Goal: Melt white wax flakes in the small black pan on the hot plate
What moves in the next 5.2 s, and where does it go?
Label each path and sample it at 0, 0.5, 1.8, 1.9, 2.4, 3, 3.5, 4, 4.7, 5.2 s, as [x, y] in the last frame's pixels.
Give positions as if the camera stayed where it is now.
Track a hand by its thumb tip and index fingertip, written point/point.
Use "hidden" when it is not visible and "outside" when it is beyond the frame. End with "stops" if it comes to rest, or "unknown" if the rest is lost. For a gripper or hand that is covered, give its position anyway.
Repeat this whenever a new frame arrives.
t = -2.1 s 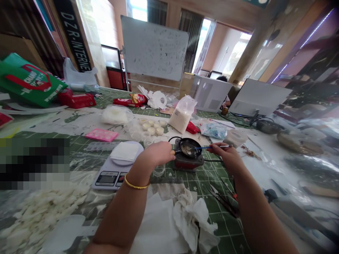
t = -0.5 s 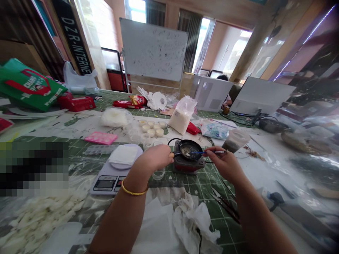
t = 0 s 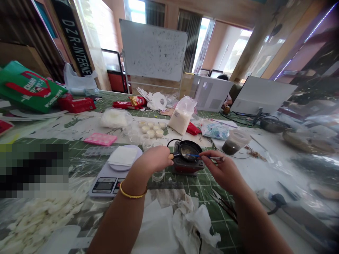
blue-tipped metal stirring tool: [206, 157] [196, 164] [194, 162] [194, 162] [195, 161] [198, 162] [196, 165] [197, 165] [198, 164] [196, 164]
right hand: [204, 157]/[200, 155] [199, 165]/[192, 160] [196, 164]/[189, 158] [195, 163]/[189, 157] [195, 165]/[189, 158] [199, 166]/[191, 160] stops

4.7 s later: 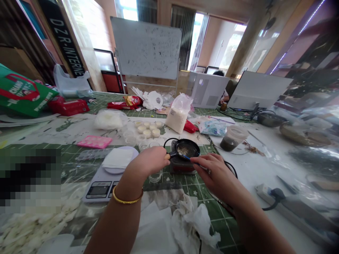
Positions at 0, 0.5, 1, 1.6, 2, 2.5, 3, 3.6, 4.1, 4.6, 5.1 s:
blue-tipped metal stirring tool: [195, 163] [192, 163] [194, 159] [193, 157] [193, 156] [194, 159] [204, 153] [207, 168] [214, 164] [216, 163] [222, 162]
right hand: [197, 165]/[190, 159] [196, 165]/[188, 160] [195, 163]/[188, 157] [193, 162]/[187, 155] [194, 160]/[188, 154] [194, 162]/[187, 156] [200, 154]/[198, 154] [205, 174]/[207, 182] [216, 166]/[210, 163] [219, 168]/[213, 166] [223, 166]/[218, 160]

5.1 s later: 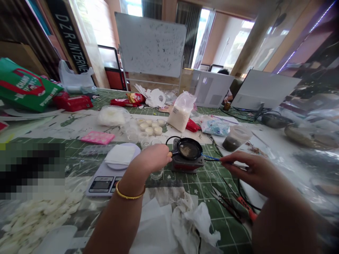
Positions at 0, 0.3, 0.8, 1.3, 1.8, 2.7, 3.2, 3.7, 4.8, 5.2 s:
blue-tipped metal stirring tool: [225, 162] [214, 146] [213, 145] [211, 145] [213, 145] [230, 145] [232, 150] [166, 206] [184, 196] [232, 139]
left hand: [171, 158]/[164, 163] [171, 159]/[164, 164] [172, 159]/[164, 164] [172, 159]/[165, 164] [172, 158]/[165, 163] [173, 158]/[163, 162] [141, 87]/[158, 93] [182, 147]/[171, 146] [175, 153]/[168, 163] [174, 153]/[164, 165]
right hand: [225, 165]/[220, 160] [217, 144]/[215, 145] [217, 141]/[216, 143] [217, 140]/[217, 142] [219, 141]/[218, 142] [227, 142]/[227, 144] [232, 150]/[229, 149] [156, 225]/[160, 216] [185, 199]/[180, 199] [231, 136]/[223, 137]

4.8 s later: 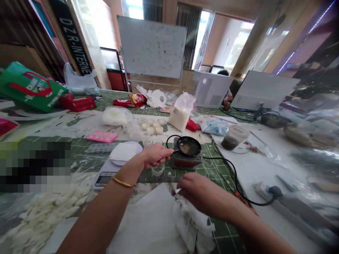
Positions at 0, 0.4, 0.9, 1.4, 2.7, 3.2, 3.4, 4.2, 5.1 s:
blue-tipped metal stirring tool: [183, 188] [227, 135] [193, 140] [195, 141] [197, 141] [197, 142] [194, 145] [196, 143] [198, 143]
left hand: [175, 149]/[168, 159] [174, 149]/[165, 161] stops
right hand: [184, 190]/[180, 190] [225, 133]/[219, 133] [193, 141]/[191, 140] [194, 141]/[192, 141] [195, 142]/[192, 141] stops

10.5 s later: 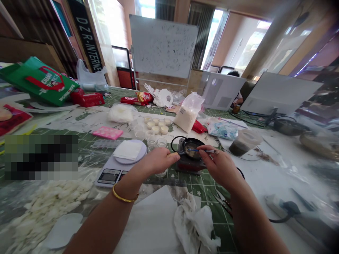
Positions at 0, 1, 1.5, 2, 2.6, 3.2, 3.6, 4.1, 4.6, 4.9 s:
blue-tipped metal stirring tool: [202, 150] [205, 151] [202, 151] [202, 152] [216, 150] [231, 149] [235, 148] [219, 155] [244, 156] [250, 161]
left hand: [179, 155]/[168, 164] [179, 155]/[167, 164] [179, 155]/[168, 164] [180, 155]/[170, 164] [182, 152]/[172, 163] [181, 152]/[173, 162] [184, 153]/[174, 162] [185, 153]/[176, 162] [185, 152]/[176, 162] [183, 154]/[174, 163]
right hand: [203, 151]/[198, 150] [203, 152]/[199, 151] [202, 152]/[198, 150] [203, 151]/[198, 149] [221, 144]/[217, 147] [231, 145]/[229, 147] [232, 146]/[230, 147] [231, 152]/[228, 151] [245, 153]/[243, 153] [256, 161]/[251, 158]

